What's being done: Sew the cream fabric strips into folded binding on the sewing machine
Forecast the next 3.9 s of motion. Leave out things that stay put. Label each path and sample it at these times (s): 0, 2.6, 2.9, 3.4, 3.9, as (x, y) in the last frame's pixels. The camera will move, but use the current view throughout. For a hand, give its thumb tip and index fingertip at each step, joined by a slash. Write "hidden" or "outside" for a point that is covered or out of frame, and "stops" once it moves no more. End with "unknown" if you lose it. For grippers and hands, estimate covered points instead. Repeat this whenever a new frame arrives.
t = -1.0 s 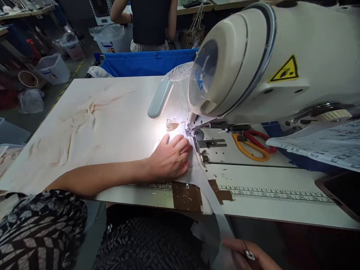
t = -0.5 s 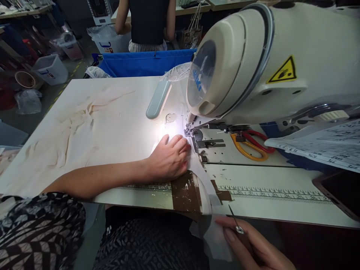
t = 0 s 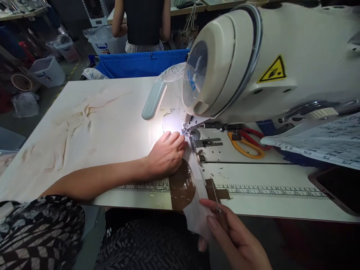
sheer cream fabric piece: (198, 184) (182, 184) (196, 169) (193, 162) (191, 157)
wooden-handled sewing awl: (219, 210) (197, 214) (211, 179) (201, 159) (202, 152)
left hand: (184, 152)/(182, 148) (182, 138)/(181, 142) (188, 142)/(183, 143) (196, 146)/(187, 141) (187, 140)/(181, 141)
right hand: (205, 209)/(194, 200) (197, 213)/(182, 195) (209, 182)/(204, 170) (207, 162)/(200, 154) (205, 162)/(199, 154)

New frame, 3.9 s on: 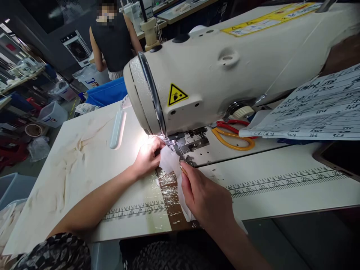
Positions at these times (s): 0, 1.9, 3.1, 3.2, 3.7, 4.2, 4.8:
sheer cream fabric piece: (175, 168) (189, 187) (184, 195) (184, 195) (185, 198) (179, 194) (174, 185)
wooden-handled sewing awl: (182, 160) hidden (197, 193) (196, 192) (199, 195) (190, 184) (185, 176)
left hand: (169, 151)/(165, 153) (161, 163)/(173, 153) (165, 156)/(170, 155) (165, 157)/(170, 156) (165, 160)/(172, 158) (162, 158)/(170, 152) (164, 159)/(170, 154)

